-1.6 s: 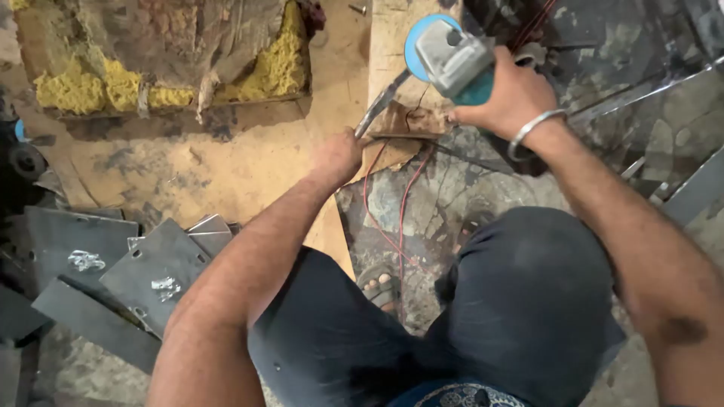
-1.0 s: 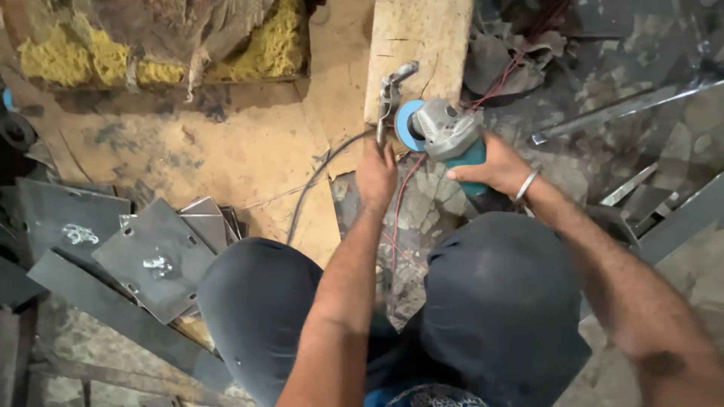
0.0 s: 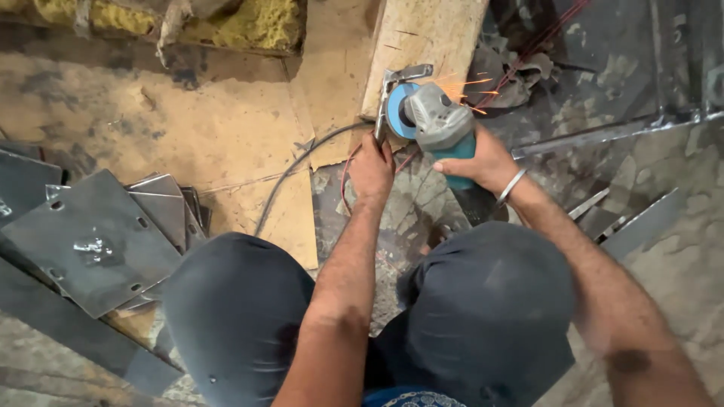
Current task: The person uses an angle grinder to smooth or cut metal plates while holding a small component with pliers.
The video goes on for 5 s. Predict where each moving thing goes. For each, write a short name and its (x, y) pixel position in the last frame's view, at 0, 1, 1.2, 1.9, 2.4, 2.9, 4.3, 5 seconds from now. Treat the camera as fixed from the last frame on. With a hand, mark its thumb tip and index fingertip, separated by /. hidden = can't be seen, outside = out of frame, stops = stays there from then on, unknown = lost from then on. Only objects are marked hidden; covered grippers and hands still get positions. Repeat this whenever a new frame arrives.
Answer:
teal angle grinder with blue disc: (448, 136) (456, 154) (450, 161) (468, 114) (485, 97) (516, 97) (517, 131) (515, 130)
L-shaped welded metal handle piece: (386, 93) (396, 93) (395, 93) (395, 90) (394, 80) (403, 70) hidden (400, 69)
left hand: (385, 142)/(375, 140) (392, 139)/(380, 141) (392, 142)/(380, 141) (385, 132)/(370, 137) (382, 121)/(364, 122) (383, 98)/(375, 93) unknown
right hand: (438, 168)/(445, 123) (448, 182)/(454, 142) (443, 194)/(451, 155) (465, 147)/(500, 107) (472, 134)/(497, 90) (503, 137)/(542, 99) (501, 165)/(534, 127) (493, 162)/(521, 130)

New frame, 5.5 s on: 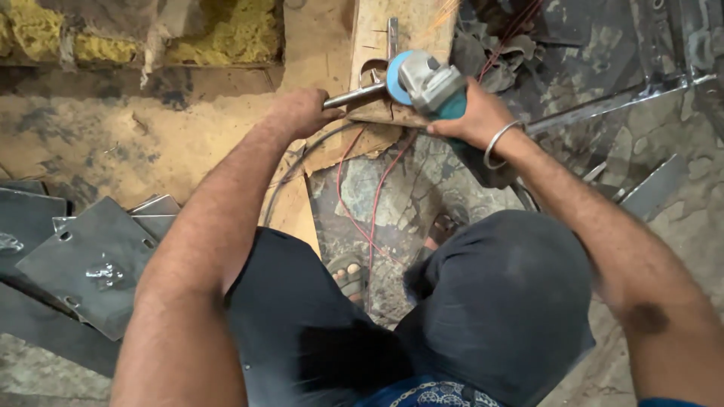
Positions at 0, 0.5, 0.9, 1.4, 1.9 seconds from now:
teal angle grinder with blue disc: (443, 95) (486, 123) (455, 111) (438, 109) (458, 65)
L-shaped welded metal handle piece: (366, 93) (371, 79) (355, 85) (355, 79) (355, 74)
right hand: (434, 133)/(458, 89) (472, 158)/(481, 126) (445, 149)/(455, 98) (428, 145)/(459, 100) (438, 106)/(479, 58)

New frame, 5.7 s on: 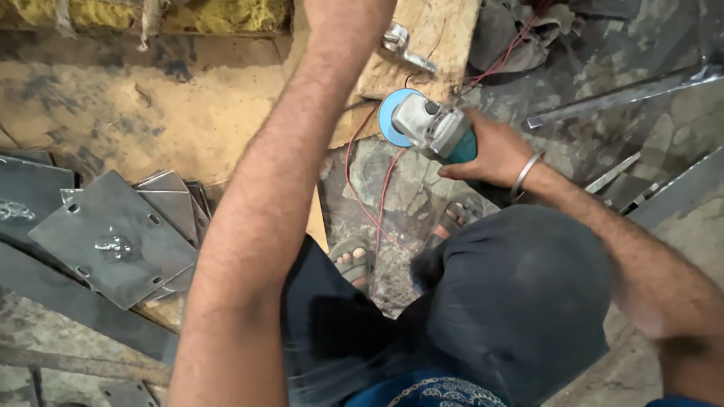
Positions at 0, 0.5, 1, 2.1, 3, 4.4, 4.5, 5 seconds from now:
teal angle grinder with blue disc: (443, 133) (434, 118) (426, 110) (478, 99) (491, 131) (444, 114) (448, 123) (458, 121)
L-shaped welded metal handle piece: hidden (403, 50) (394, 49) (398, 53) (353, 130) (364, 133) (368, 137) (366, 131)
right hand: (445, 174)/(461, 120) (428, 159)/(456, 104) (419, 150)/(447, 96) (466, 137)/(491, 102) (474, 166)/(511, 123) (440, 155)/(471, 108) (441, 157)/(473, 109) (449, 162)/(484, 113)

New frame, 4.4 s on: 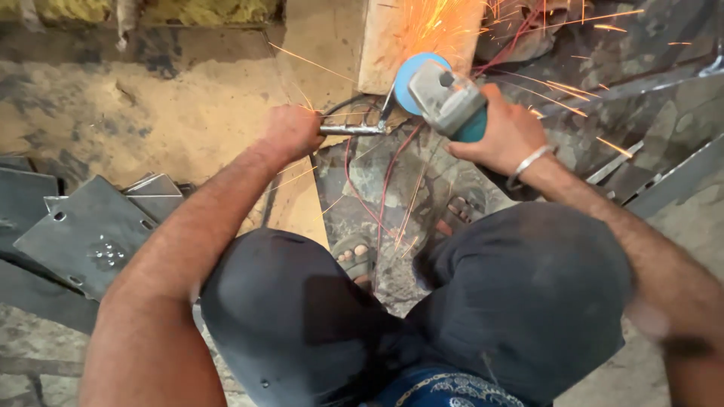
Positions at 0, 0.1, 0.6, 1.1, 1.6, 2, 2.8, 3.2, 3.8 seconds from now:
teal angle grinder with blue disc: (455, 109) (459, 117) (469, 116) (454, 109) (450, 122) (482, 122) (478, 121) (458, 118) (470, 119)
L-shaped welded metal handle piece: (366, 127) (370, 131) (369, 125) (369, 123) (368, 130) (373, 127) (370, 117) (365, 127) (341, 102)
left hand: (317, 136)/(312, 135) (318, 138)/(312, 135) (316, 137)/(311, 134) (317, 138)/(311, 134) (318, 142)/(312, 135) (323, 145)/(313, 140) (349, 144)/(349, 142) (353, 153)/(343, 151) (355, 151)/(347, 165)
right hand: (451, 152)/(483, 101) (452, 154)/(485, 102) (460, 159)/(496, 106) (451, 155)/(484, 100) (446, 160)/(472, 96) (469, 165)/(505, 112) (469, 161)/(478, 111) (453, 161)/(460, 96) (464, 162)/(489, 108)

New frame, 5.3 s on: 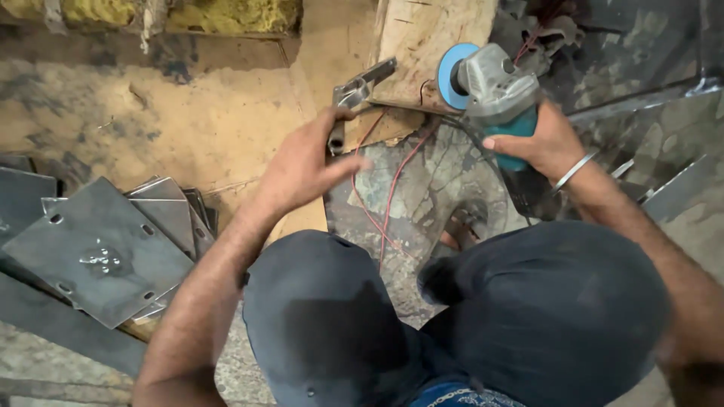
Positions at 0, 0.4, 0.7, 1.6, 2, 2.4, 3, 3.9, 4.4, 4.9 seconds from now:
teal angle grinder with blue disc: (505, 106) (477, 117) (460, 105) (504, 110) (515, 103) (527, 106) (506, 117) (497, 121) (540, 104) (491, 75)
L-shaped welded metal handle piece: (351, 95) (376, 88) (375, 80) (347, 118) (334, 86) (381, 81) (379, 95) (375, 99) (379, 104) (376, 98)
left hand: (364, 154)/(349, 115) (375, 105)/(362, 99) (370, 97)/(362, 92) (330, 162)/(327, 142) (331, 146)/(322, 131) (347, 119)/(337, 103) (354, 125)/(334, 127) stops
right hand: (488, 145)/(497, 102) (467, 157)/(492, 109) (454, 146)/(479, 102) (490, 142)/(501, 113) (497, 132)/(508, 99) (507, 136)/(522, 97) (496, 160)/(513, 100) (487, 162)/(503, 93) (516, 143)/(542, 93) (473, 119)/(507, 61)

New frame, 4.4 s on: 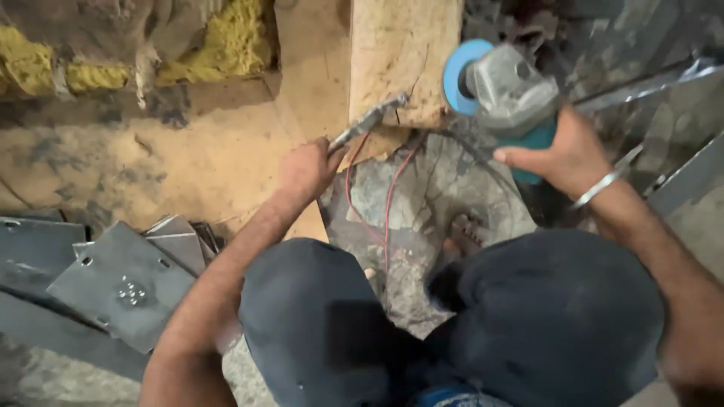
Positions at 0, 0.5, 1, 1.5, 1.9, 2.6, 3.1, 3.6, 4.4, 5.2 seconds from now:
teal angle grinder with blue disc: (520, 111) (466, 89) (457, 85) (452, 85) (499, 79) (483, 90) (469, 92) (467, 92) (476, 100) (461, 108)
left hand: (345, 149)/(327, 155) (346, 147)/(325, 153) (345, 149)/(326, 153) (345, 148)/(325, 152) (345, 148)/(326, 149) (353, 146)/(343, 149) (349, 147)/(335, 154) stops
right hand: (500, 154)/(523, 99) (452, 135)/(482, 71) (442, 134)/(475, 71) (438, 138)/(469, 77) (469, 124)/(489, 62) (459, 133)/(481, 71) (450, 141)/(478, 81) (449, 137)/(472, 81) (456, 147)/(477, 84) (450, 157)/(481, 83)

